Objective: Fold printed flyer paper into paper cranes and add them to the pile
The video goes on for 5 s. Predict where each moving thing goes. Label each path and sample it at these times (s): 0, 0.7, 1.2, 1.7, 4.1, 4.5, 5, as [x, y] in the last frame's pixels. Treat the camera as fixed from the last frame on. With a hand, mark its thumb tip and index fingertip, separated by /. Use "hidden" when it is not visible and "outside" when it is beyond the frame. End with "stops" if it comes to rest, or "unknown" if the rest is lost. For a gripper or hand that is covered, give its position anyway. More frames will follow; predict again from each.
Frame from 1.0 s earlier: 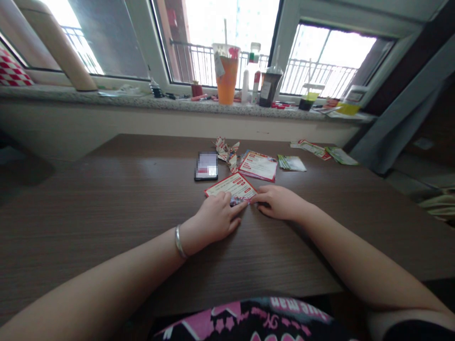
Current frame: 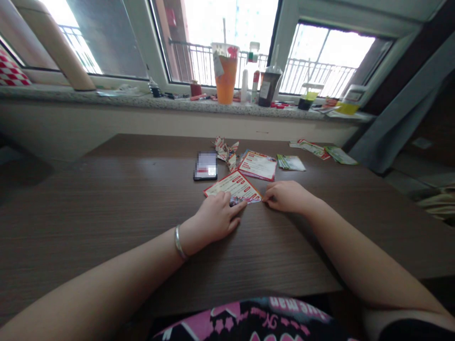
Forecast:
left hand: [241, 219]/[246, 201] [241, 220]/[247, 201] [242, 219]/[249, 202] [243, 218]/[250, 205] [223, 209]/[221, 214] [229, 213]/[240, 207] [235, 215]/[243, 206]
right hand: [269, 202]/[265, 204] [267, 195]/[262, 197] [255, 208]/[253, 207] [255, 208]/[257, 210] [258, 208]/[255, 209] [253, 212]/[242, 208] [252, 210]/[244, 206]

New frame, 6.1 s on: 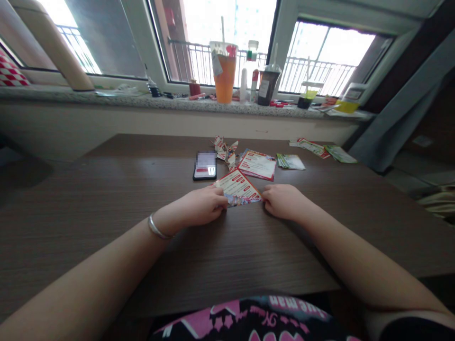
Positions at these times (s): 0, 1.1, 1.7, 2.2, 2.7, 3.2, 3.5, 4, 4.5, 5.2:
red-bordered printed flyer sheet: [236, 189] [244, 198] [238, 206] [238, 201] [241, 195] [246, 193] [248, 193] [250, 193] [252, 194] [254, 196]
left hand: [222, 208]/[228, 212] [233, 220]/[240, 211] [234, 220]/[235, 206] [236, 225]/[235, 203] [233, 210]/[232, 206] [236, 220]/[243, 196] [237, 225]/[245, 199] [237, 226]/[245, 201] [234, 224]/[247, 202] [233, 219]/[246, 207]
right hand: [265, 202]/[266, 205] [255, 199]/[250, 195] [252, 218]/[243, 203] [254, 209]/[248, 204] [254, 208]/[252, 209] [252, 197]/[256, 201] [253, 193]/[256, 197] [254, 193]/[257, 196] [257, 193]/[263, 196] [260, 193]/[266, 196]

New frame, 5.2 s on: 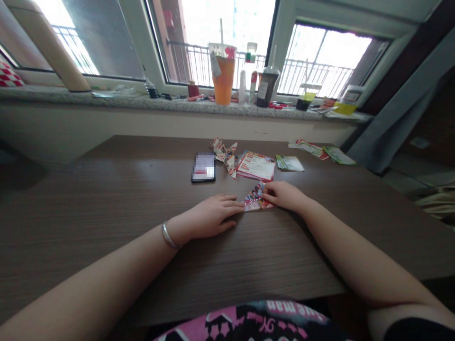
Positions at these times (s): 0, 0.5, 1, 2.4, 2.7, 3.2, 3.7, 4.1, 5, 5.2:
red-bordered printed flyer sheet: [256, 199] [253, 200] [251, 199] [252, 196] [252, 196] [252, 195] [247, 196] [249, 190] [242, 183] [242, 182]
left hand: [234, 224]/[248, 211] [234, 223]/[249, 211] [236, 219]/[246, 212] [235, 212]/[240, 213] [232, 211]/[236, 213] [225, 209]/[234, 215] [237, 210]/[243, 210] [237, 211]/[238, 212] [240, 208]/[246, 207] [241, 209]/[246, 206]
right hand: [261, 196]/[268, 199] [249, 204]/[254, 206] [249, 202]/[254, 203] [250, 199]/[254, 200] [250, 200]/[254, 200] [250, 200]/[254, 200] [243, 199]/[247, 194] [248, 202]/[251, 200] [246, 199]/[248, 200] [245, 197]/[249, 198]

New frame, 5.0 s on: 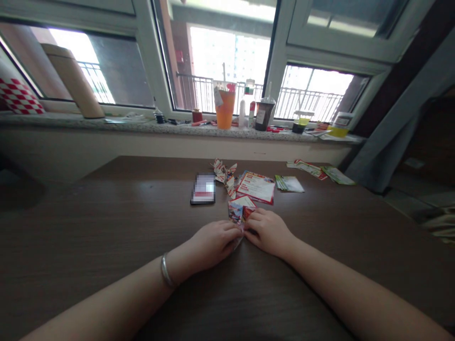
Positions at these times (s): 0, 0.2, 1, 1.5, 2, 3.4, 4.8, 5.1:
red-bordered printed flyer sheet: [241, 213] [241, 212] [242, 212] [243, 213] [242, 213] [239, 221] [240, 227] [240, 230]
left hand: [238, 242]/[244, 241] [239, 243]/[244, 239] [238, 243]/[246, 240] [238, 243]/[244, 243] [238, 243]/[242, 244] [242, 256]/[242, 220] [236, 244]/[237, 223] [235, 244]/[244, 229]
right hand: [245, 232]/[246, 232] [244, 229]/[248, 229] [247, 225]/[249, 220] [256, 216]/[253, 212] [259, 213]/[254, 211] [248, 219]/[246, 210] [254, 218]/[249, 208] [251, 233]/[245, 213]

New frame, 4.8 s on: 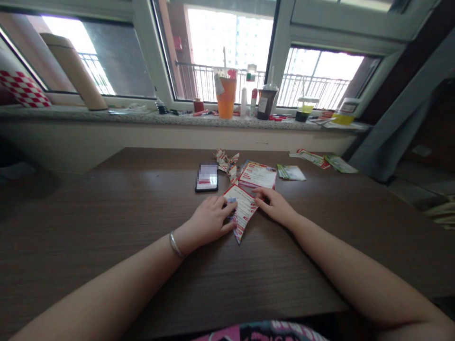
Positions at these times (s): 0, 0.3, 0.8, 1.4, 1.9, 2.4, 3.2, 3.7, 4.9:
red-bordered printed flyer sheet: [241, 209] [241, 211] [242, 213] [238, 213] [238, 218] [241, 221] [245, 215] [250, 215] [243, 218]
left hand: [237, 223]/[239, 206] [237, 224]/[245, 211] [238, 220]/[239, 215] [227, 222]/[224, 207] [215, 222]/[215, 216] [220, 233]/[219, 223] [231, 237]/[234, 221] [242, 236]/[241, 241] [248, 250]/[248, 231]
right hand: [255, 200]/[250, 192] [252, 214]/[246, 196] [251, 217]/[244, 203] [252, 217]/[245, 203] [253, 221]/[249, 202] [252, 228]/[253, 207] [260, 229]/[257, 197] [261, 216]/[263, 200] [259, 225]/[254, 212]

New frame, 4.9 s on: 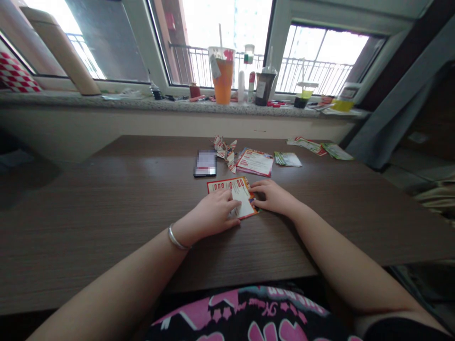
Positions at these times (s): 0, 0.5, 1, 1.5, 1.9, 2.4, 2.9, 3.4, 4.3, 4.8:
left hand: [240, 222]/[241, 207] [234, 232]/[241, 205] [229, 219]/[232, 218] [231, 213]/[229, 216] [235, 220]/[232, 215] [233, 219]/[234, 217] [232, 206]/[226, 210] [228, 203]/[222, 207] [225, 200]/[220, 204] [223, 200]/[218, 204]
right hand: [251, 203]/[247, 192] [248, 206]/[244, 192] [248, 206]/[241, 198] [244, 219]/[242, 212] [248, 212]/[246, 215] [249, 211]/[249, 215] [248, 211]/[246, 214] [247, 207]/[246, 209] [244, 208]/[237, 206] [244, 208]/[237, 206]

